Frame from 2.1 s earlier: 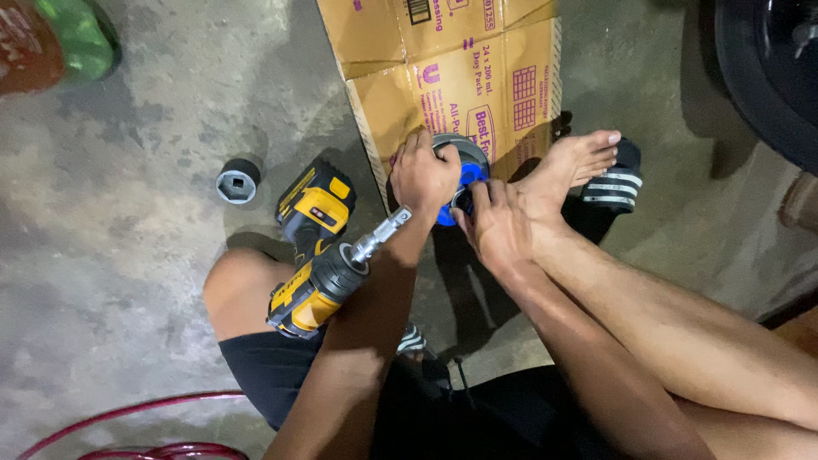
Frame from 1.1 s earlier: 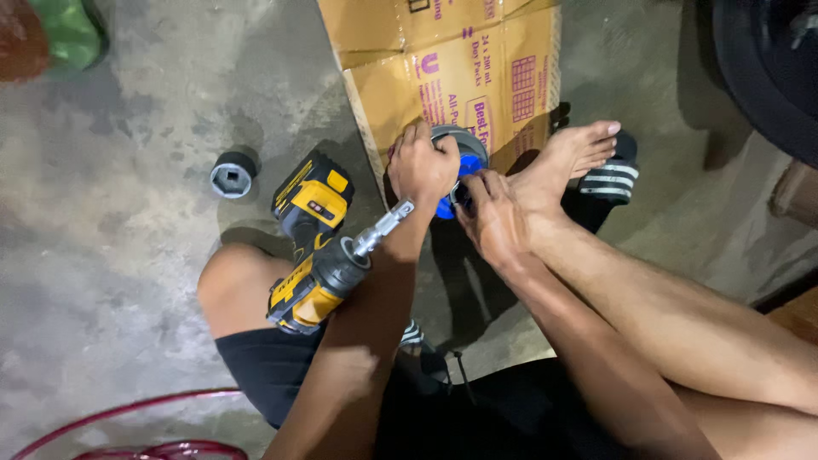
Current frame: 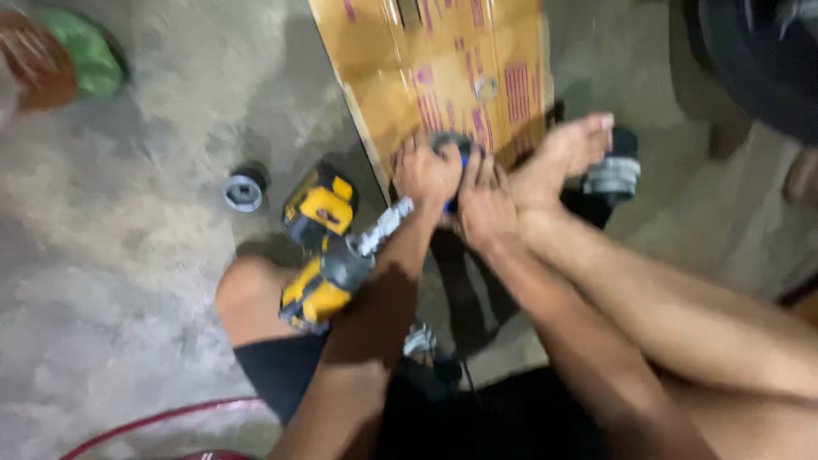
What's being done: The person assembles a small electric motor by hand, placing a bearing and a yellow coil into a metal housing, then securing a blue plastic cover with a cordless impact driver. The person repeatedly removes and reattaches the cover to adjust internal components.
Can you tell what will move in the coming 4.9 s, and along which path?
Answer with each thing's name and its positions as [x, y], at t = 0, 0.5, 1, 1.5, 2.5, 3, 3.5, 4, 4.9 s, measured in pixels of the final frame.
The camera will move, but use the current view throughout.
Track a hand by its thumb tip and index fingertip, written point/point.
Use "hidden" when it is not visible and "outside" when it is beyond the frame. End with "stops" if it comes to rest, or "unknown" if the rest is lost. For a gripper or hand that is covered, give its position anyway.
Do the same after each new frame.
blue round clutch cover: [454, 181] [455, 196] [474, 215] [575, 289] [549, 128] [556, 152] stops
yellow coil spring: hidden hidden hidden [490, 238] [527, 100] [446, 34] [446, 62] [448, 68] [466, 130]
thin metal ring nut: [484, 88] [484, 88] [484, 88] [484, 88] [484, 88] [483, 52] [472, 152] [457, 160] [448, 154]
left hand: [444, 145]/[422, 128] [444, 145]/[416, 139] [424, 146]/[424, 132] [408, 154]/[407, 131] [508, 98]/[474, 70] [424, 14]/outside [429, 42]/[410, 17] [409, 45]/[403, 13] [446, 168]/[440, 176]
right hand: [440, 216]/[478, 146] [443, 229]/[481, 149] [442, 242]/[481, 158] [500, 250]/[575, 162] [520, 162]/[540, 74] [498, 75]/[501, 29] [480, 173]/[473, 143] [468, 181]/[456, 161] [472, 183]/[464, 153]

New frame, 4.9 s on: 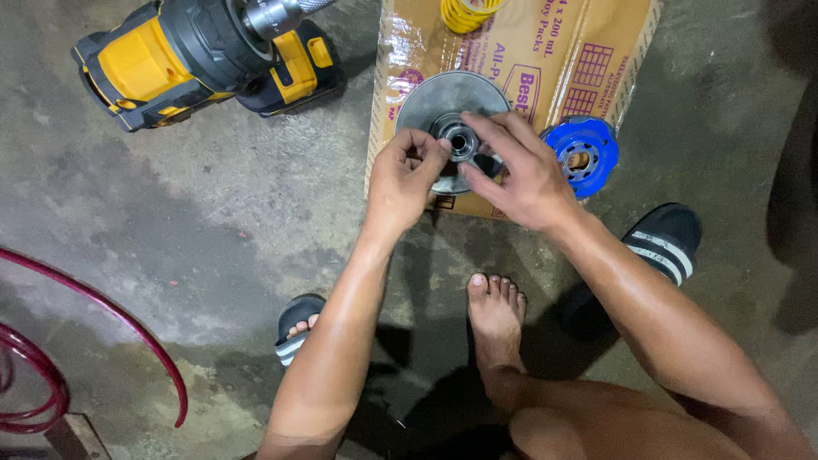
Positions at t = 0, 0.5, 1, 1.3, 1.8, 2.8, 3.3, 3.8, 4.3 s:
thin metal ring nut: [459, 143] [461, 145] [462, 148] [462, 148] [462, 147] [500, 145] [515, 138] stops
left hand: [446, 144]/[438, 155] [452, 138]/[440, 147] [456, 142]/[438, 144] [444, 139]/[438, 143] [439, 142]/[436, 148] [417, 143]/[404, 147] [474, 139]/[415, 74] [464, 129]/[418, 68] [466, 129]/[419, 68]
right hand: [466, 172]/[470, 122] [473, 155]/[481, 132] [474, 145]/[484, 140] [465, 173]/[468, 124] [454, 172]/[479, 130] [485, 167]/[502, 124] [537, 113]/[512, 121] [513, 141]/[510, 126] [514, 164]/[515, 121]

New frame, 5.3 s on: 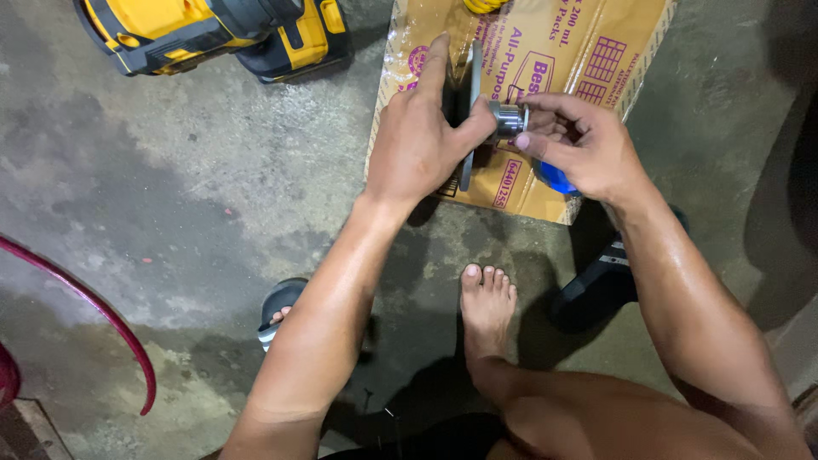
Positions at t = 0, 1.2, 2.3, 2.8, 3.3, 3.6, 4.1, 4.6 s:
thin metal ring nut: [525, 120] [527, 126] [526, 125] [522, 122] [521, 122] [517, 127] [497, 130] [485, 134]
left hand: [487, 103]/[441, 29] [492, 103]/[441, 25] [490, 102]/[444, 29] [484, 105]/[440, 32] [484, 101]/[439, 26] [467, 116]/[431, 46] [427, 139]/[416, 79] [419, 116]/[418, 86]
right hand: [524, 145]/[526, 108] [522, 154]/[527, 106] [519, 150]/[526, 101] [563, 104]/[530, 128] [557, 102]/[524, 138] [518, 136]/[517, 114] [499, 171]/[502, 101] [488, 162]/[494, 118]

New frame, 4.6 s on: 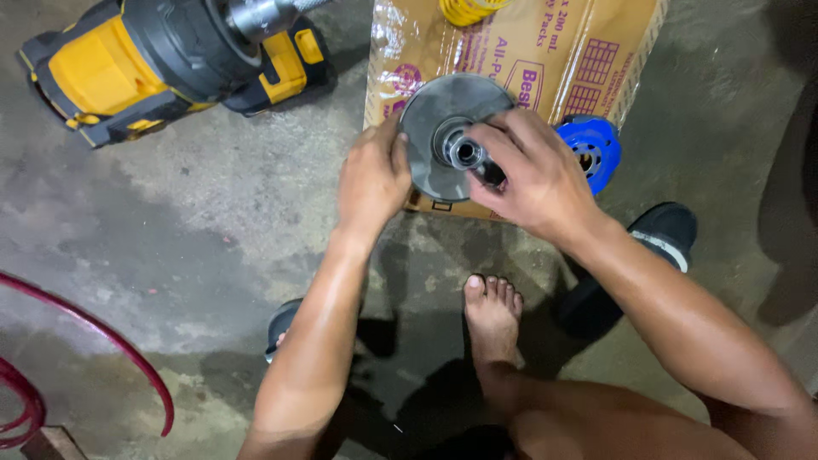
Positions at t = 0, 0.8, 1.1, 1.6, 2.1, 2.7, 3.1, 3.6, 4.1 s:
right hand: [472, 179]/[474, 136] [472, 180]/[452, 129] [457, 174]/[464, 123] [459, 177]/[464, 122] [461, 172]/[461, 126] stops

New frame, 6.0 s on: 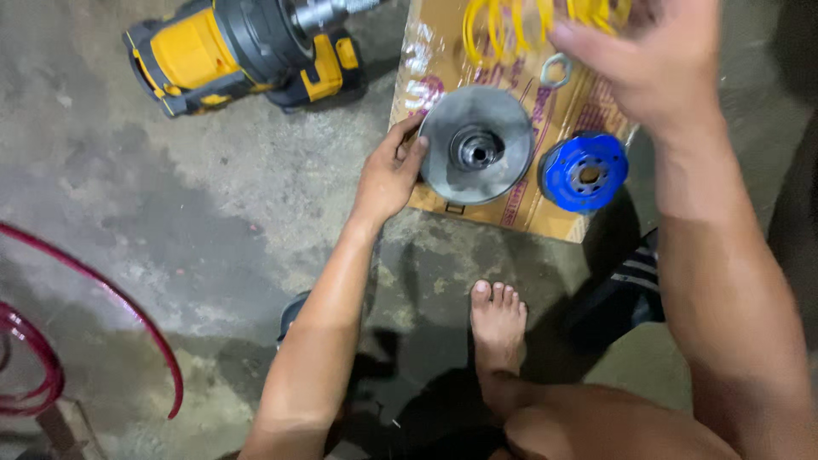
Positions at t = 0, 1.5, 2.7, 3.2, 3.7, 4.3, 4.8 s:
blue round clutch cover: [584, 171] [584, 171] [648, 180] [571, 179] [527, 150] [505, 176] [496, 166]
round metal pulley housing: [476, 144] [476, 145] [483, 147] [486, 146] [493, 132] stops
yellow coil spring: hidden [481, 164] [504, 151] [504, 151] hidden hidden hidden
left hand: [425, 142]/[420, 120] [467, 165]/[415, 123] [428, 122]/[420, 116] [438, 122]/[437, 115] [479, 84]/[450, 93] [471, 94]/[440, 129] [455, 98]/[436, 124]

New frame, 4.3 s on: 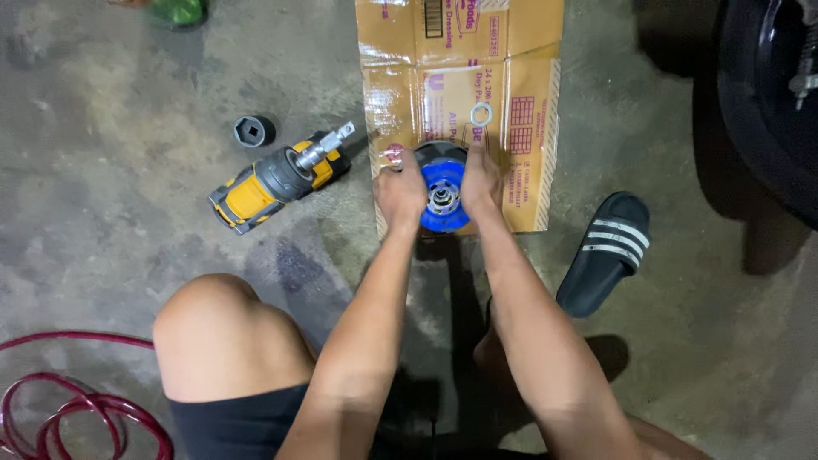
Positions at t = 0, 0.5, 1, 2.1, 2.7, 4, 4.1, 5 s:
blue round clutch cover: [442, 194] [434, 188] [429, 188] [422, 186] [421, 176] stops
thin metal ring nut: [481, 114] [481, 114] [481, 114] [481, 114] [454, 110] [417, 179] stops
left hand: [404, 147]/[393, 172] [395, 151]/[389, 170] [394, 156]/[388, 164] [433, 134]/[411, 135] [438, 139]/[421, 124] [429, 136]/[419, 133] stops
right hand: [481, 142]/[477, 148] [471, 151]/[466, 151] [461, 142]/[457, 146] [458, 153]/[459, 156] [446, 122]/[458, 97] [404, 187]/[421, 164] [404, 185]/[422, 164] [401, 183]/[415, 157]

